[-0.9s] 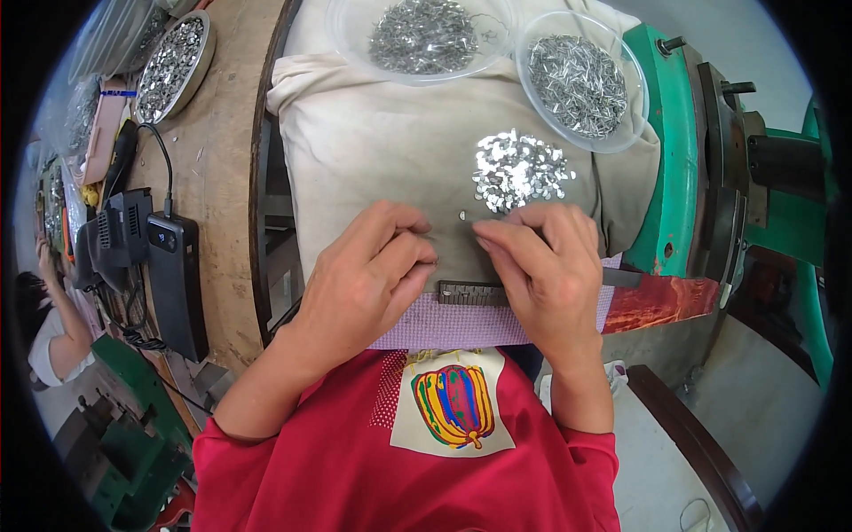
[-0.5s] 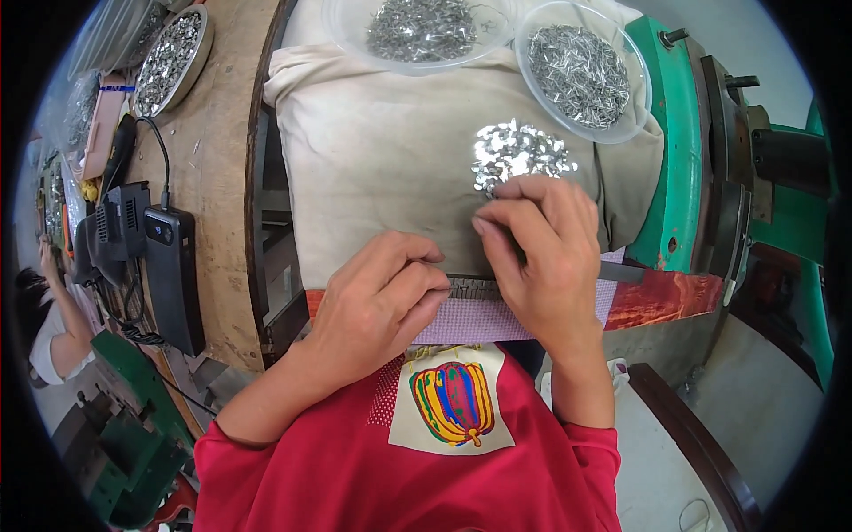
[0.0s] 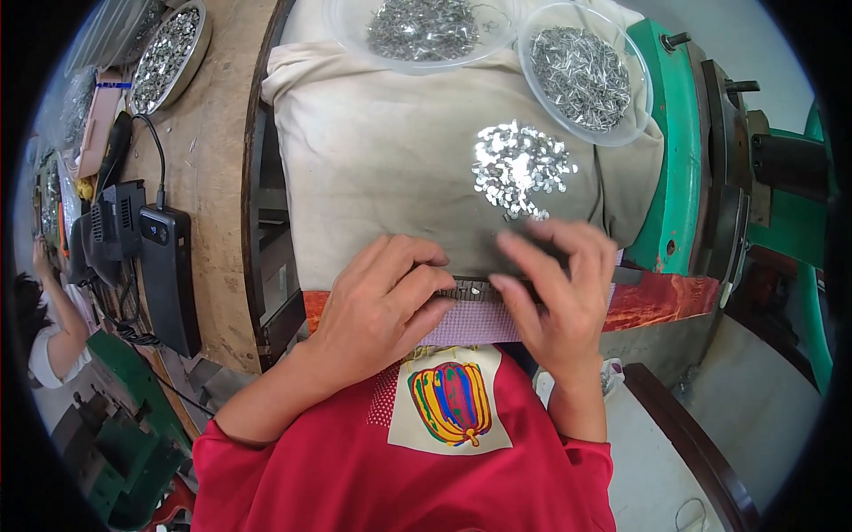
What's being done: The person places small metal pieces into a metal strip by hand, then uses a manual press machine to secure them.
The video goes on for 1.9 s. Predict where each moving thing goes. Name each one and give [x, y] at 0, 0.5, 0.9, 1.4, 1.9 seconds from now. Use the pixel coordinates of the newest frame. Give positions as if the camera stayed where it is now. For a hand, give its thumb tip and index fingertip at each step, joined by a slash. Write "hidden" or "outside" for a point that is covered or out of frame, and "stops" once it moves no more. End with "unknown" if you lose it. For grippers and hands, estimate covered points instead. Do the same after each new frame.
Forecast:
small silver metal cap: [475, 293] [475, 293] [465, 293] [440, 242] [447, 249]
thin metal wire pin: hidden [436, 276] [432, 257] [426, 232] hidden
left hand: [441, 305]/[439, 286] [438, 306]/[439, 291] [430, 282]/[432, 271] [401, 246]/[407, 226] [420, 260]/[429, 246]
right hand: [494, 286]/[500, 250] [523, 278]/[528, 263] [485, 303]/[489, 293] [499, 241]/[505, 231] [500, 278]/[508, 266]

